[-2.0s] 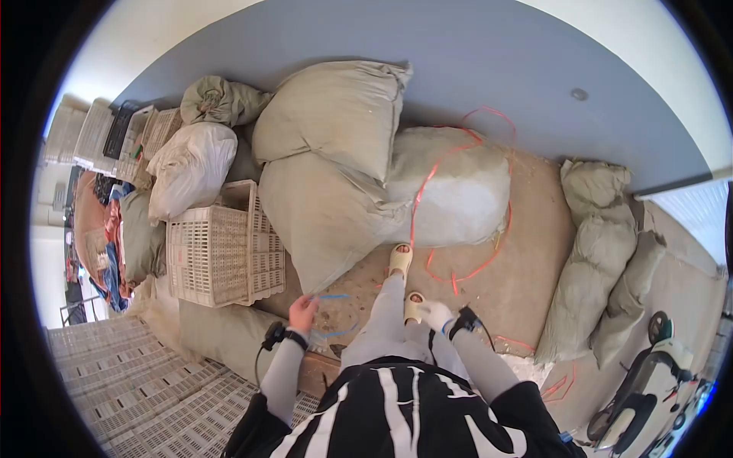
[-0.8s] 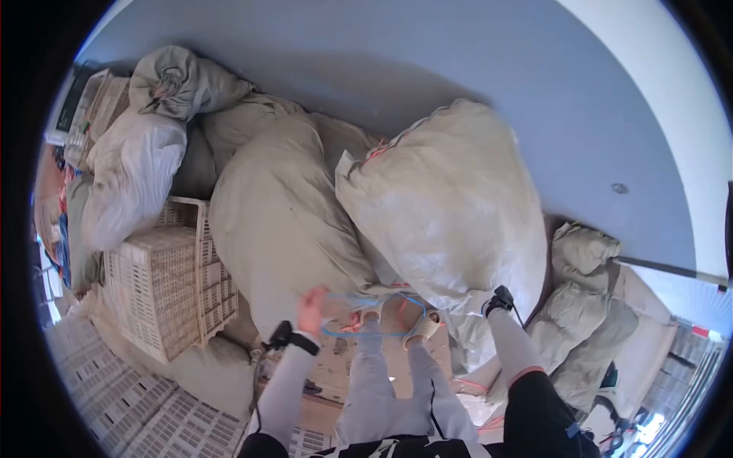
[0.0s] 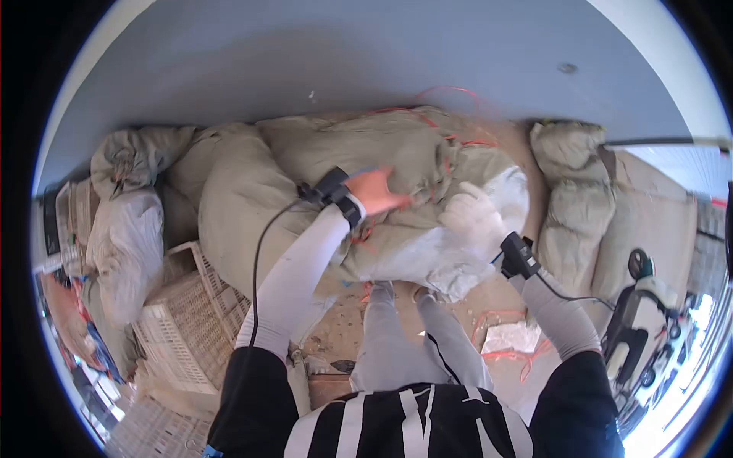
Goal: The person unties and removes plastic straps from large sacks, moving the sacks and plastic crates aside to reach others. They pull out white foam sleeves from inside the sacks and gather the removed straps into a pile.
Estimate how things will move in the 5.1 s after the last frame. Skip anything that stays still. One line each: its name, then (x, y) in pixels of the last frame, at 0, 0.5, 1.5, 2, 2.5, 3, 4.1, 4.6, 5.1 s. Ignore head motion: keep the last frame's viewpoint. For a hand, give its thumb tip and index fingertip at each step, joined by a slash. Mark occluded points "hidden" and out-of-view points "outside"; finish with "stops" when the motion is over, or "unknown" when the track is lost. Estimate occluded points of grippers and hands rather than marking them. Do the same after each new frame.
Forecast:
blue plastic strap: hidden hidden hidden (490, 267) (555, 289) (492, 306) (295, 390) (318, 385) (348, 376)
green woven sack with red stitching: (441, 223) (473, 267) (483, 259) (511, 273) (551, 289) (642, 299) hidden (618, 240) (618, 240)
green woven sack with red stitching: (246, 212) (246, 212) (246, 212) (246, 212) (246, 212) (246, 212) (303, 197) (353, 211) (380, 236)
left hand: (402, 195)/(383, 171) (440, 261)/(437, 249) (455, 254)/(453, 235) (501, 278)/(504, 257) (565, 323)/(572, 310) (422, 356)/(419, 349) (280, 393)/(284, 389) (269, 284)/(268, 281) (348, 268)/(345, 268)
right hand: (452, 229)/(449, 222) (479, 302)/(479, 297) (476, 290)/(470, 277) (529, 305)/(529, 292) (545, 333)/(551, 316) (708, 262)/(712, 262) (281, 178)/(283, 161) (425, 332)/(424, 327) (443, 264)/(442, 253)

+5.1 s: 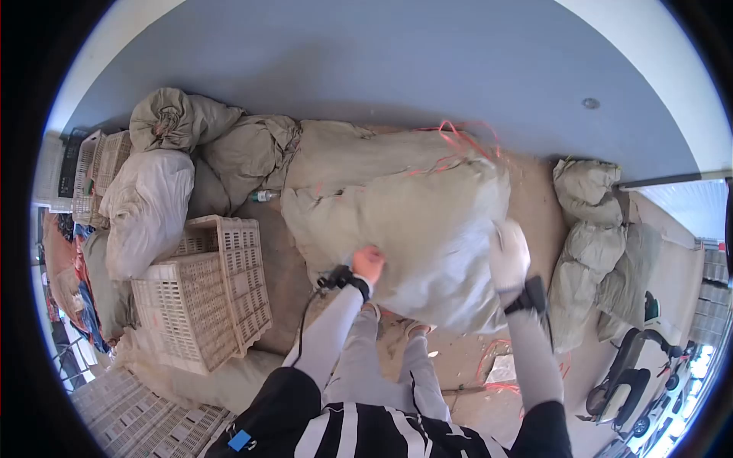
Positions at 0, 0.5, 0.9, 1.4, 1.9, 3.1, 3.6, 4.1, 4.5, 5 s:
blue plastic strap: (374, 361) (423, 344) (456, 372) (495, 393) outside (255, 341) (294, 301) (301, 235) (291, 274) (298, 274)
green woven sack with red stitching: (412, 240) (491, 297) (505, 318) (520, 321) (485, 324) (262, 374) stops
green woven sack with yellow stitching: (366, 155) (366, 155) (366, 155) (366, 155) (366, 155) (366, 155) (336, 181) (404, 207) (458, 263) (419, 280)
left hand: (385, 257)/(381, 257) (465, 282)/(455, 265) (507, 315)/(509, 306) (542, 350)/(548, 343) (392, 442)/(393, 440) (300, 355)/(296, 347) (284, 320)/(284, 317) (358, 238)/(348, 221) (319, 300)/(316, 288) (310, 287)/(301, 269)
right hand: (488, 243)/(488, 232) (494, 307)/(491, 301) (523, 349)/(523, 341) (541, 372)/(543, 366) (572, 394)/(579, 384) (448, 309)/(454, 310) (371, 196)/(371, 193) (334, 297)/(334, 292) (449, 257)/(459, 236) (408, 257)/(412, 252)

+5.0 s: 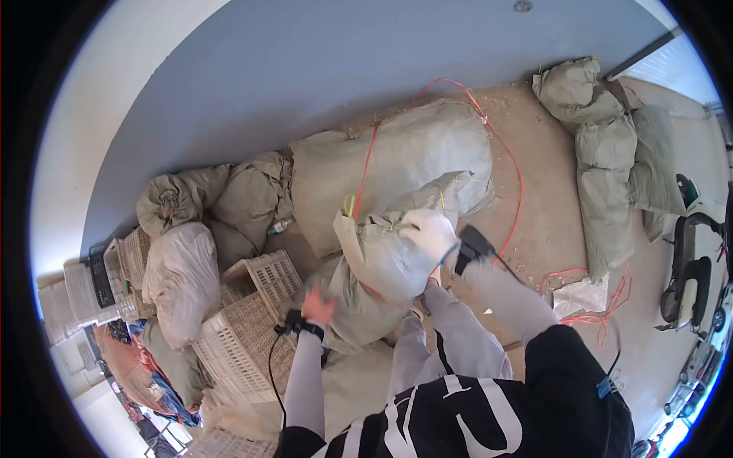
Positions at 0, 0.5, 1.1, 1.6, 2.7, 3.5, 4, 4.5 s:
blue plastic strap: (315, 289) (317, 286) (335, 263) (348, 265) (378, 313) (456, 314) (549, 234) (484, 223)
green woven sack with yellow stitching: (384, 258) (404, 262) (387, 255) (421, 236) (514, 195) (691, 197) (645, 196) (645, 196)
green woven sack with red stitching: (389, 160) (389, 160) (389, 160) (389, 160) (389, 160) (389, 160) (389, 160) (444, 178)
red plastic strap loop: (447, 160) (447, 160) (447, 160) (447, 160) (404, 285) (522, 231) (518, 162) (518, 162)
left hand: (335, 296)/(322, 283) (392, 273)/(384, 261) (367, 274)/(360, 273) (361, 293)/(359, 280) (358, 278)/(359, 285) (496, 302)/(495, 290) (565, 265)/(565, 260) (478, 260)/(477, 255)
right hand: (403, 235)/(406, 228) (399, 317)/(395, 310) (383, 282)/(394, 267) (502, 216)/(498, 215) (678, 214)/(674, 198) unknown

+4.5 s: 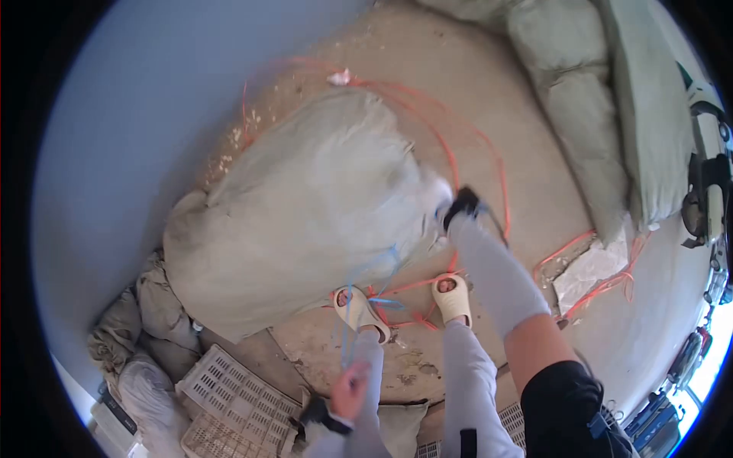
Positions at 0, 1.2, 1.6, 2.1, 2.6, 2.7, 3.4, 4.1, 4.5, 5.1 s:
blue plastic strap: (369, 292) hidden hidden hidden hidden hidden hidden (326, 296) (141, 357) hidden
green woven sack with red stitching: (304, 212) (138, 331) (140, 365) (117, 370) (110, 374) (104, 372) hidden (562, 12) stops
green woven sack with green stitching: hidden (178, 291) (178, 291) (178, 291) (178, 291) (178, 291) (178, 291) (278, 209) (123, 219) (74, 350)

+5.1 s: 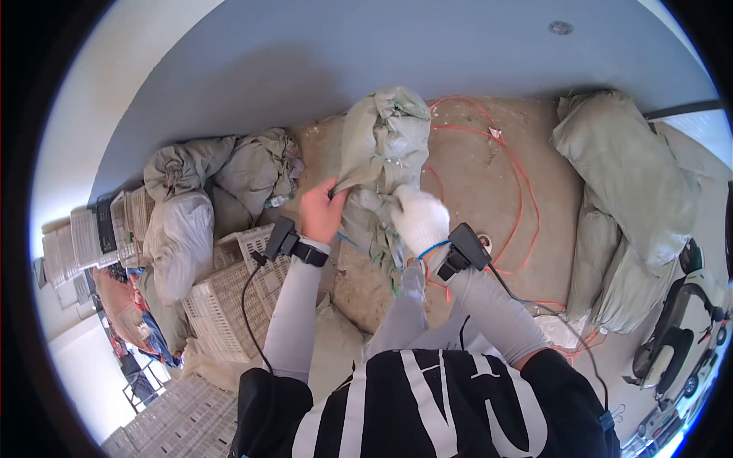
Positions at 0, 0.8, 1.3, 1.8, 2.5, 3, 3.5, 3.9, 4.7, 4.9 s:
blue plastic strap: (349, 242) (222, 236) (208, 247) (263, 282) (349, 294) (405, 298) (233, 293) (193, 270) (175, 279) (175, 291)
green woven sack with green stitching: (384, 172) (291, 192) (298, 214) (330, 199) (509, 196) (656, 218) hidden hidden hidden hidden
white woven sack: (180, 243) (180, 243) (180, 243) (180, 243) (180, 243) (180, 243) (180, 243) (180, 243) (169, 243) (150, 237)
left hand: (341, 190)/(338, 185) (235, 240)/(232, 235) (222, 250)/(221, 243) (247, 241)/(248, 230) (537, 250)/(545, 229) (333, 297)/(331, 278) (222, 310)/(218, 302) (196, 319)/(196, 316) (174, 286)/(179, 287) (173, 295)/(178, 295)
right hand: (393, 205)/(400, 198) (298, 246)/(306, 232) (297, 263)/(302, 251) (346, 278)/(350, 271) (644, 258)/(641, 247) unknown

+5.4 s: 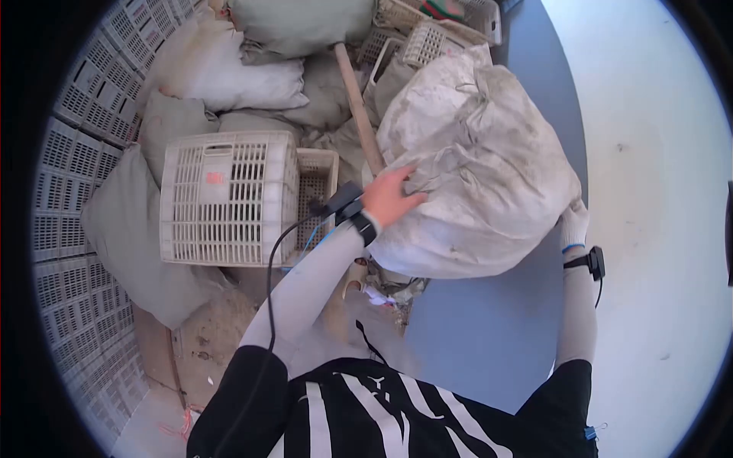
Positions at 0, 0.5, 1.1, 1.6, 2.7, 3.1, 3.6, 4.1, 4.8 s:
blue plastic strap: (314, 240) hidden hidden hidden hidden hidden hidden (391, 6) hidden
white woven sack: (475, 166) (435, 178) (411, 179) (407, 175) (410, 176) (406, 168) (406, 169) (454, 58) hidden
left hand: (418, 191)/(405, 170) (440, 196)/(422, 194) (429, 197)/(428, 215) (425, 216)/(410, 226) (467, 218)/(452, 225) (461, 220)/(449, 226) (409, 190)/(396, 200) unknown
right hand: (562, 197)/(561, 194) (512, 176)/(511, 171) (458, 234)/(450, 215) (485, 234)/(482, 216) (571, 221)/(557, 213) (472, 219)/(472, 213) (462, 214)/(454, 201) (477, 214)/(440, 219) (93, 94)/(95, 93)

